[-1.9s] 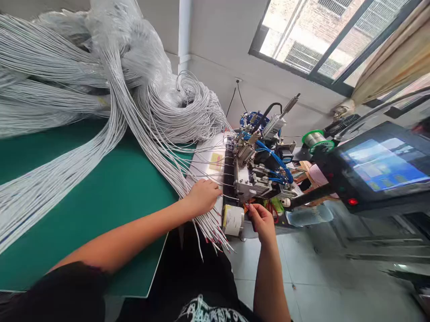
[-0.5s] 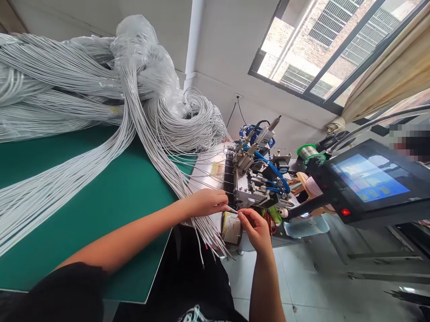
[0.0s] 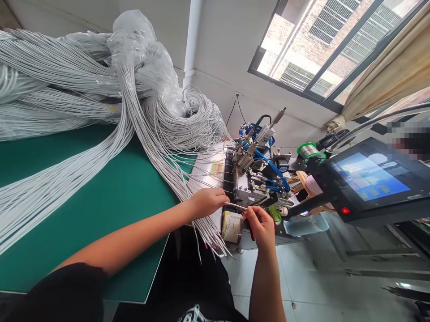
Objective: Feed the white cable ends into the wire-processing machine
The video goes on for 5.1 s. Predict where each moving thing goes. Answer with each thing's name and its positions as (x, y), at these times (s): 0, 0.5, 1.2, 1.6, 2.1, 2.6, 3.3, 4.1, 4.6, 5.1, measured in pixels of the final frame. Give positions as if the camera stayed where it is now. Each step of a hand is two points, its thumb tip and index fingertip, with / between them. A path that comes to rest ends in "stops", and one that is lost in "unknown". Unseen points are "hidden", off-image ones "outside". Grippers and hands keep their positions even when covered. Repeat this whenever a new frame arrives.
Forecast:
white cable: (232, 205) (232, 210) (232, 206) (233, 205) (229, 205) (222, 190) stops
white cable: hidden hidden hidden hidden hidden (227, 208) (234, 207) (233, 211) (234, 205) (238, 205)
left hand: (226, 202)/(227, 202) (226, 207)/(226, 209) (221, 206)/(231, 205) (225, 209)/(236, 206) (217, 208)/(223, 203) (222, 203)/(223, 201) (225, 205)/(227, 206) (219, 209)/(230, 210) (217, 208)/(229, 206) (215, 211)/(232, 207)
right hand: (248, 209)/(246, 211) (248, 207)/(246, 210) (240, 205)/(241, 211) (240, 206)/(241, 211) (245, 209)/(244, 214) (236, 216)/(235, 213) (252, 207)/(250, 210) (248, 207)/(244, 210) (241, 204)/(240, 209) (240, 205)/(240, 212)

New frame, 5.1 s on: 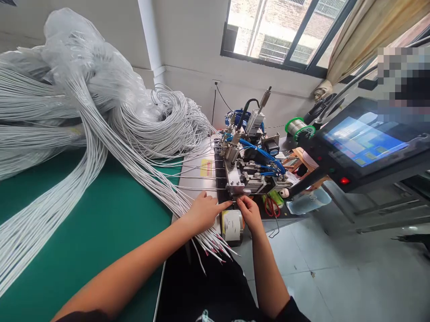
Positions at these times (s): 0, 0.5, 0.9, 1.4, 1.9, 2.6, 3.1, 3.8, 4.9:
white cable: (232, 202) (235, 200) (233, 202) (210, 194) stops
white cable: hidden hidden hidden hidden (231, 245) (233, 211) (229, 208) (229, 202) (227, 201)
left hand: (214, 212)/(230, 203) (218, 210)/(232, 202) (216, 210)/(232, 201) (208, 207)/(214, 195) (214, 202)/(215, 194) (227, 214)/(224, 215) (223, 211)/(220, 212) (217, 208)/(226, 204) (217, 208)/(223, 203)
right hand: (237, 199)/(239, 206) (237, 200)/(237, 207) (237, 201)/(237, 207) (245, 215)/(244, 220) (239, 249)/(242, 254) (246, 208)/(244, 208) (242, 203)/(238, 202) (238, 201)/(240, 206) (237, 201)/(239, 206)

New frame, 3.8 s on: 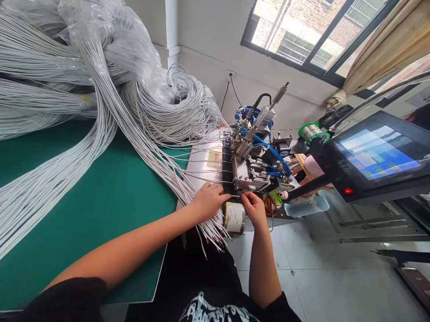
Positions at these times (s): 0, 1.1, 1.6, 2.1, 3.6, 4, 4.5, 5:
white cable: (233, 196) (231, 195) (225, 184) (225, 184) (225, 184) (225, 184) hidden hidden
white cable: hidden hidden hidden (230, 213) (232, 200) stops
left hand: (220, 200)/(229, 197) (221, 199)/(226, 196) (218, 196)/(221, 188) (220, 215)/(214, 204) (227, 198)/(224, 198) (223, 195)/(223, 196) (223, 199)/(223, 201) (218, 197)/(227, 198)
right hand: (242, 195)/(242, 201) (241, 195)/(241, 201) (247, 203)/(246, 207) (241, 211)/(240, 214) (240, 202)/(239, 204) (246, 200)/(245, 200) (246, 200)/(244, 202) (244, 196)/(242, 200)

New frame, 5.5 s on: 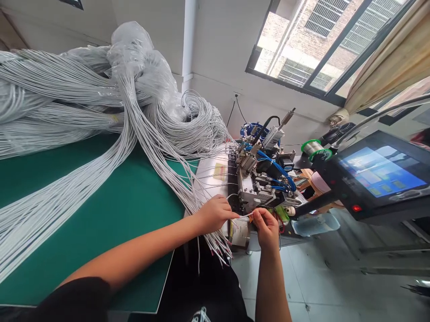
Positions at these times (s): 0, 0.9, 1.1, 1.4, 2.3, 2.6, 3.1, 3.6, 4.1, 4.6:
white cable: (242, 216) (238, 207) (238, 207) (238, 207) (237, 207) (233, 199) hidden hidden hidden hidden
left hand: (228, 214)/(239, 217) (226, 206)/(233, 207) (225, 205)/(232, 207) (225, 207)/(233, 207) (223, 209)/(231, 207) (221, 211)/(230, 200) (226, 209)/(235, 203) (228, 213)/(237, 205) stops
right hand: (255, 213)/(252, 215) (248, 207)/(248, 212) (246, 207)/(247, 213) (246, 208)/(247, 215) (246, 208)/(247, 216) (251, 209)/(250, 215) (236, 222)/(234, 222) (230, 221)/(227, 221) (236, 216)/(233, 219) (237, 215)/(235, 219)

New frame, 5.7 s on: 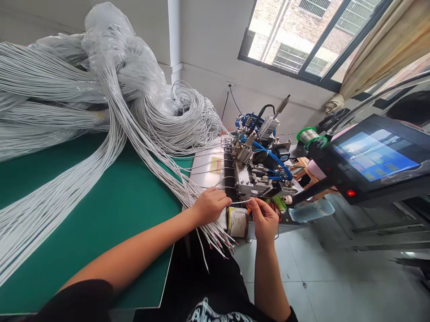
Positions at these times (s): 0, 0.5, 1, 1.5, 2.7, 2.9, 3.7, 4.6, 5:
white cable: (238, 203) (236, 203) (235, 205) (238, 203) (237, 201) (237, 200) (235, 201) (226, 193) hidden
white cable: hidden hidden hidden hidden hidden hidden hidden (221, 237) (238, 222)
right hand: (252, 202)/(250, 198) (250, 202)/(245, 201) (249, 203)/(243, 204) (245, 203)/(244, 204) (243, 200)/(246, 206) (244, 200)/(245, 206) (248, 201)/(247, 206) (229, 248)/(228, 250) (250, 236)/(250, 239)

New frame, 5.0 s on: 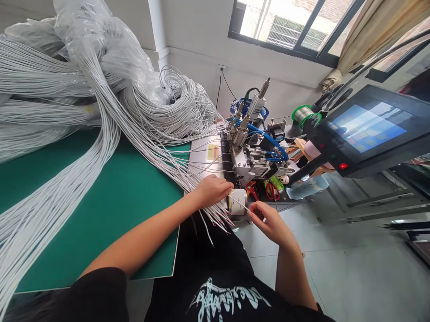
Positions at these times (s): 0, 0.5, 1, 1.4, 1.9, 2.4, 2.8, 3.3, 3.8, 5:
white cable: (238, 202) (242, 187) (238, 182) (236, 183) (236, 182) (235, 183) (235, 183) (233, 183) (226, 171) (226, 171)
left hand: (230, 189)/(231, 188) (232, 192)/(235, 188) (221, 185)/(233, 183) (222, 187)/(231, 184) (222, 186)/(231, 184) (222, 187)/(231, 184) (223, 186)/(230, 184) (222, 186)/(227, 184) (222, 183)/(225, 178) (210, 174)/(213, 172)
right hand: (250, 213)/(250, 215) (253, 184)/(249, 183) (245, 182)/(243, 183) (243, 182)/(244, 186) (243, 182)/(245, 189) (242, 183)/(244, 189) (242, 183)/(244, 188) (247, 184)/(247, 190) (242, 203)/(240, 204) (236, 218)/(232, 222)

